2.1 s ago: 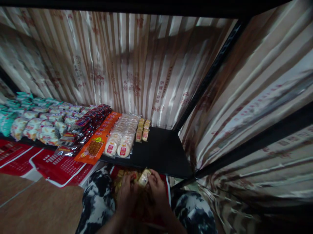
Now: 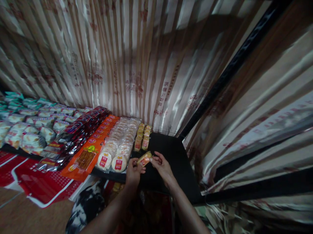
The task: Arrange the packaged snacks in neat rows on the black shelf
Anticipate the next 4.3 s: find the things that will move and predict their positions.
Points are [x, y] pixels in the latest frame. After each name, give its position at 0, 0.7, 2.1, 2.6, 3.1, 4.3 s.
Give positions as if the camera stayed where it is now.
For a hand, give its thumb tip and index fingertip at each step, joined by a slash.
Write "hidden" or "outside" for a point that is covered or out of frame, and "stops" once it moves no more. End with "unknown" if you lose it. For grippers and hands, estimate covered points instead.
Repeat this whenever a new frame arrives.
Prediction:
small yellow snack packet: [145, 159] [146, 146] stops
small yellow snack packet: hidden hidden hidden [144, 209] [142, 188] [137, 149]
left hand: [142, 161]/[138, 161] [143, 163]/[146, 152] [127, 219]/[133, 210] [139, 209]/[142, 209] [141, 188]/[141, 182] [138, 161]/[138, 154]
right hand: [151, 160]/[153, 153] [148, 149]/[149, 148] unknown

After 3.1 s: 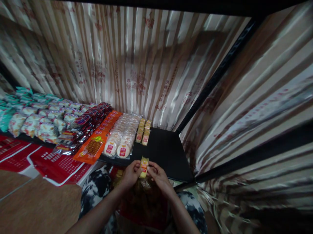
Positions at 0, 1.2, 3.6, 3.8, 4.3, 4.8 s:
small yellow snack packet: [144, 168] [139, 139] stops
small yellow snack packet: hidden hidden hidden hidden [142, 181] [148, 152]
left hand: [142, 169]/[143, 165] [139, 149]/[140, 144] [136, 185]/[139, 182] [137, 188]/[139, 188] [138, 185]/[140, 178] [145, 158]/[146, 153]
right hand: [147, 167]/[146, 164] [141, 143]/[142, 143] [142, 187]/[138, 184] [143, 191]/[140, 190] [145, 187]/[144, 182] [150, 157]/[151, 153]

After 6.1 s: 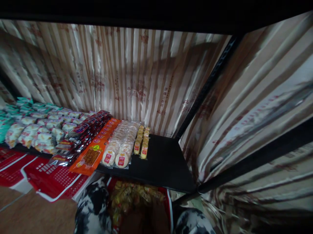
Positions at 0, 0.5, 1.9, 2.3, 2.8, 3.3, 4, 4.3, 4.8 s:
small yellow snack packet: hidden hidden [141, 178] [144, 180] [138, 177] [139, 178] [136, 166] [137, 154] [135, 151]
right hand: [154, 208]/[149, 200] [149, 207]/[145, 204] [142, 182]/[142, 178] [152, 174]/[145, 175] [140, 179]/[141, 174] [142, 175]/[137, 178] [137, 170]/[138, 167] [139, 160]/[141, 158] [139, 160]/[137, 157]

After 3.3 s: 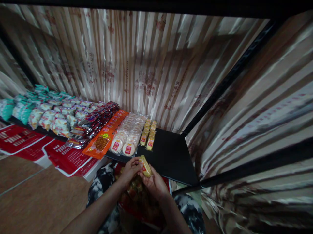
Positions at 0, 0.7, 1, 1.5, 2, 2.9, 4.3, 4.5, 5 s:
small yellow snack packet: [145, 166] [142, 155] [144, 145] [142, 143] stops
left hand: [143, 165]/[142, 159] [142, 156]/[140, 151] [143, 152]/[144, 147] [144, 152]/[145, 147] [142, 154]/[145, 152] [126, 180]/[128, 177] [140, 176]/[139, 171] [143, 174]/[144, 169] [140, 171]/[144, 167]
right hand: [148, 164]/[143, 166] [143, 159]/[144, 157] [145, 150]/[147, 149] [146, 150]/[143, 148] [148, 154]/[147, 150] [134, 181]/[133, 178] [145, 175]/[145, 172] [149, 171]/[149, 169] [149, 168]/[149, 167]

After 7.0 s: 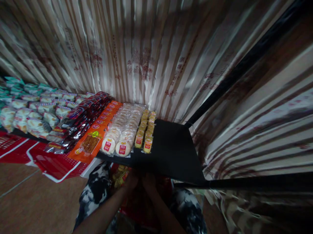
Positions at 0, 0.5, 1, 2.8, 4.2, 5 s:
small yellow snack packet: hidden hidden [141, 189] [159, 116] stops
left hand: [138, 173]/[142, 169] [140, 176]/[142, 172] [139, 181]/[137, 176] unknown
right hand: [142, 173]/[139, 172] [143, 179]/[140, 173] [143, 191]/[141, 185] [159, 126]/[153, 122] unknown

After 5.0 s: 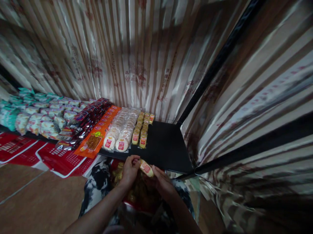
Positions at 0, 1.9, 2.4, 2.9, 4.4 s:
small yellow snack packet: [146, 168] hidden [152, 122] stops

